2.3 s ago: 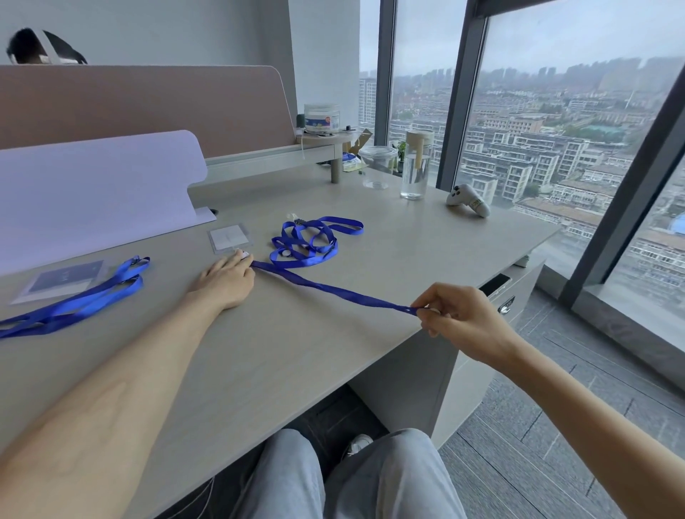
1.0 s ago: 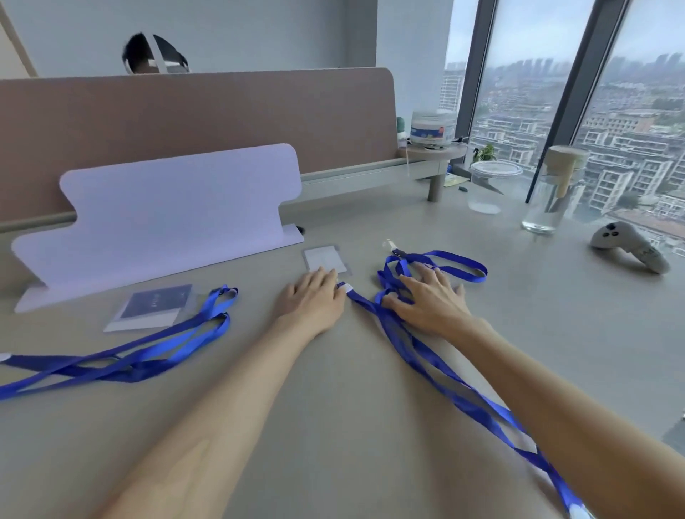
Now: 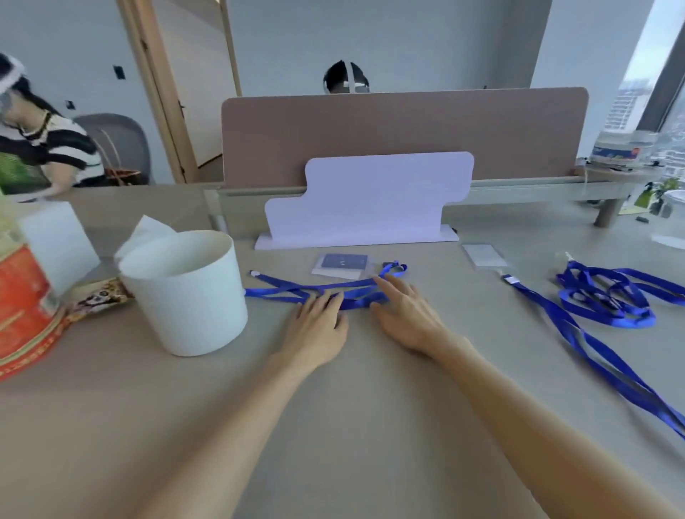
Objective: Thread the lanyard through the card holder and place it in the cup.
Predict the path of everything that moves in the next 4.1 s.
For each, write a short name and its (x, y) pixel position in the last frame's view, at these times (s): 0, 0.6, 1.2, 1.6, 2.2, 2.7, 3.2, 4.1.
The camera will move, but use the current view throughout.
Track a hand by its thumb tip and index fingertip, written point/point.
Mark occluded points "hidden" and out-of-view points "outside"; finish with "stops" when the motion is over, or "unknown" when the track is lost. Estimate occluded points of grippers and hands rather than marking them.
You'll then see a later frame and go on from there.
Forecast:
blue lanyard with metal clip: (332, 295) (366, 334) (392, 309) (399, 288) (394, 350) (399, 365) (378, 363) (378, 358)
card holder with dark blue card: (345, 261) (353, 268) (390, 254) (398, 236) (338, 333) (321, 337) (328, 332) (327, 338)
blue lanyard with metal clip: (348, 287) (360, 314) (375, 290) (383, 284) (362, 300) stops
card holder with white card: (336, 273) (346, 281) (343, 264) (341, 258) stops
left hand: (343, 313)/(340, 288) (337, 294)/(343, 278) (373, 287)/(366, 271) (373, 257)/(371, 247) (355, 361)/(351, 292) (344, 354)/(346, 303) (351, 331)/(349, 324) (339, 333)/(335, 320)
right hand: (375, 304)/(375, 278) (386, 287)/(385, 282) (413, 250)/(409, 248) (427, 218)/(425, 215) (377, 325)/(372, 318) (362, 323)/(362, 334) (358, 327)/(355, 334) (354, 324)/(358, 337)

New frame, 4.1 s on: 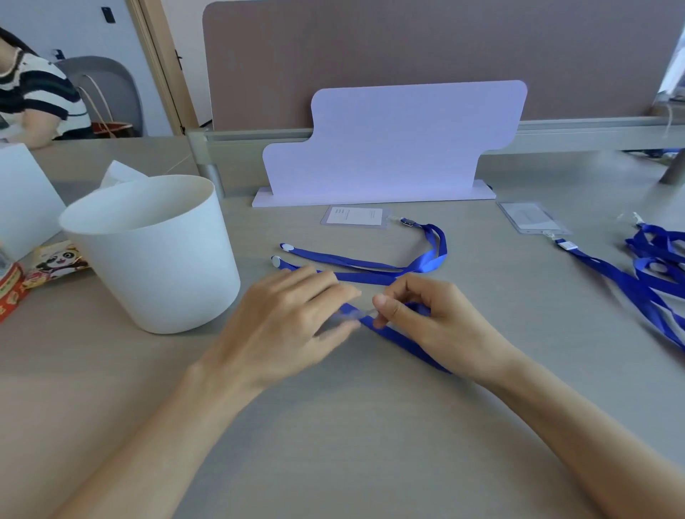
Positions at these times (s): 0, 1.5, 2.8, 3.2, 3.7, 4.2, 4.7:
blue lanyard with metal clip: (401, 340) (394, 338) (424, 345) (436, 329) (392, 269) (295, 234) (134, 160)
card holder with dark blue card: (338, 316) (332, 302) (272, 338) (276, 329) stops
left hand: (355, 310)/(349, 293) (362, 297)/(368, 305) (323, 298)/(343, 286) (437, 357)/(429, 320) (324, 264)/(344, 251) (253, 202)/(291, 177) (69, 152)/(115, 153)
right hand: (375, 299)/(380, 315) (387, 296)/(431, 310) (407, 265)/(405, 251) (427, 241)/(413, 227) (468, 260)/(453, 228) (304, 246)/(334, 265) (152, 133)/(149, 145)

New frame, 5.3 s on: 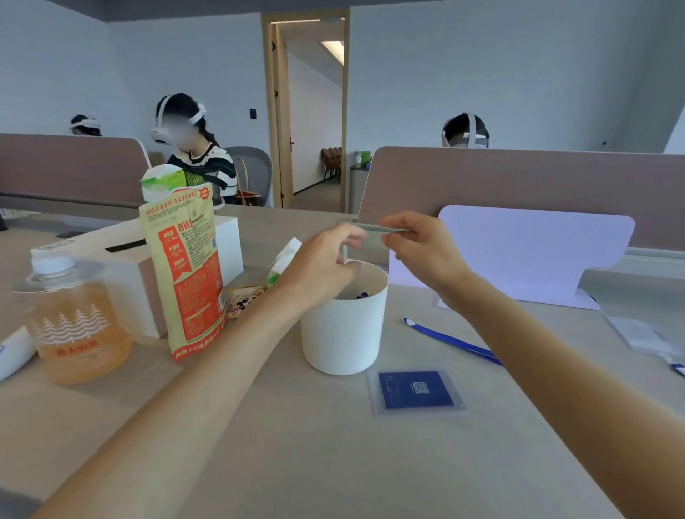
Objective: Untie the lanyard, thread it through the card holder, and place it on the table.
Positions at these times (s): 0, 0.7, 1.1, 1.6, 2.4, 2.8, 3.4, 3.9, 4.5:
left hand: (358, 259)/(368, 228) (478, 390)/(498, 382) (599, 402)/(626, 399) outside outside outside outside outside outside
right hand: (389, 233)/(378, 221) (613, 347)/(594, 330) outside outside outside outside outside outside outside

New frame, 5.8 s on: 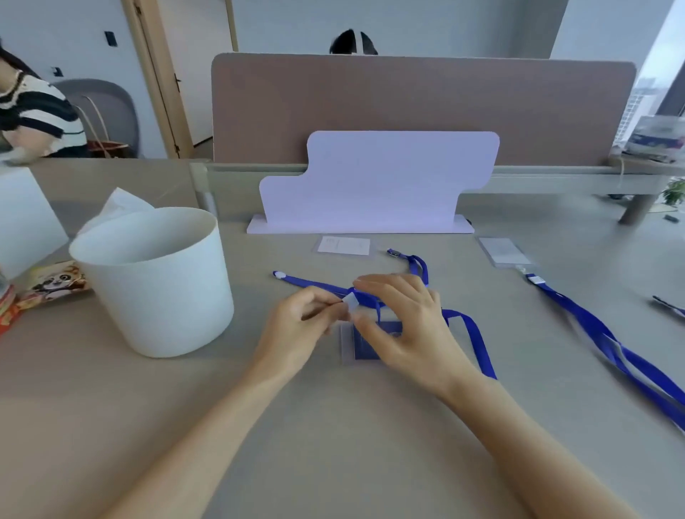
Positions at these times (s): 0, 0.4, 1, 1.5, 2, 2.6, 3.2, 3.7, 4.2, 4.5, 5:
card holder with dark blue card: (369, 341) (369, 341) (342, 337) (334, 341) (317, 349) (327, 342) (331, 343) (319, 377) (343, 391) (346, 392) (333, 392)
blue lanyard with white clasp: (462, 324) (477, 320) (490, 329) (486, 325) (493, 332) (487, 341) stops
left hand: (343, 304)/(346, 308) (355, 317)/(354, 305) (354, 344)/(347, 309) (357, 353)/(351, 299) (345, 328)/(343, 311) (351, 314)/(347, 307) (352, 312)/(345, 311) (363, 343)/(360, 324) (370, 335)/(376, 337) (373, 326)/(384, 330) (368, 320)/(380, 329)
right hand: (359, 312)/(351, 288) (391, 307)/(386, 308) (398, 301)/(399, 301) (386, 314)/(385, 321) (386, 325)/(391, 315) (383, 306)/(379, 304) (372, 310)/(369, 310) (368, 316)/(368, 314) (371, 308)/(376, 320) (366, 305)/(378, 321) (369, 299)/(378, 319)

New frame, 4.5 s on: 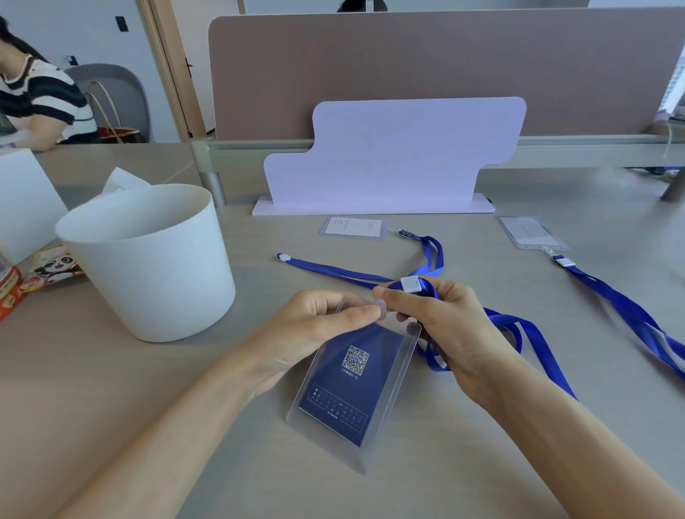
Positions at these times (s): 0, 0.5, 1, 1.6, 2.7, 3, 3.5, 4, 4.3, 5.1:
card holder with dark blue card: (351, 380) (337, 379) (328, 374) (336, 380) (363, 326) (359, 301) (415, 250) (488, 245) (460, 243) (480, 232)
blue lanyard with white clasp: (505, 326) (505, 326) (503, 326) (503, 325) (515, 329) (493, 363) (496, 365) (495, 364) (477, 346) (467, 318)
left hand: (378, 309)/(392, 314) (374, 303)/(387, 313) (361, 301)/(366, 312) (359, 307)/(367, 313) (348, 320)/(347, 296) (344, 282)/(335, 274) (427, 201)/(396, 218) (475, 231)/(444, 211) (448, 241)/(479, 224) (460, 244)/(476, 237)
right hand: (372, 287)/(384, 304) (375, 279)/(385, 301) (366, 300)/(397, 315) (373, 304)/(405, 326) (425, 279)/(422, 299) (425, 285)/(427, 299) (483, 281)/(466, 306) (562, 262)/(538, 268) (518, 245)/(495, 248) (518, 263)/(509, 263)

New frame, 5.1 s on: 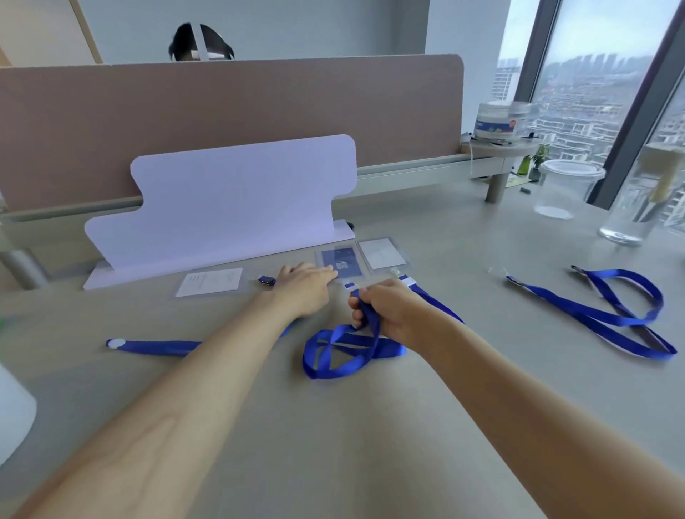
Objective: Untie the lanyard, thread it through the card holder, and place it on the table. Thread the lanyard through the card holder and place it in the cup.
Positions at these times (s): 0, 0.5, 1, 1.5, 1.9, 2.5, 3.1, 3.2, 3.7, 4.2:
blue lanyard with white clasp: (345, 348) (446, 371) (454, 403) (442, 381) (442, 403) (451, 387) stops
blue lanyard with metal clip: (182, 348) (182, 348) (182, 348) (182, 348) (182, 348) (182, 348) (182, 348) (225, 360) (212, 373) (222, 427)
card holder with white card: (210, 281) (210, 281) (210, 281) (210, 281) (210, 281) (210, 281) (210, 281) (210, 281) (206, 283) (215, 324)
left hand: (317, 282)/(335, 269) (331, 280)/(337, 262) (361, 309)/(359, 297) (374, 311)/(357, 286) (389, 331)/(371, 303) (423, 381)/(405, 347) (214, 381)/(218, 337) (213, 368)/(215, 329) (162, 373)/(183, 354) (135, 403)/(162, 382)
right hand: (363, 297)/(355, 298) (427, 313)/(408, 322) (426, 376)/(426, 386) (505, 435)/(498, 459) (571, 495)/(549, 490) (619, 457)/(612, 457) (274, 351)/(276, 326) (271, 339)/(275, 320) (249, 300)/(249, 299) (241, 336)/(255, 334)

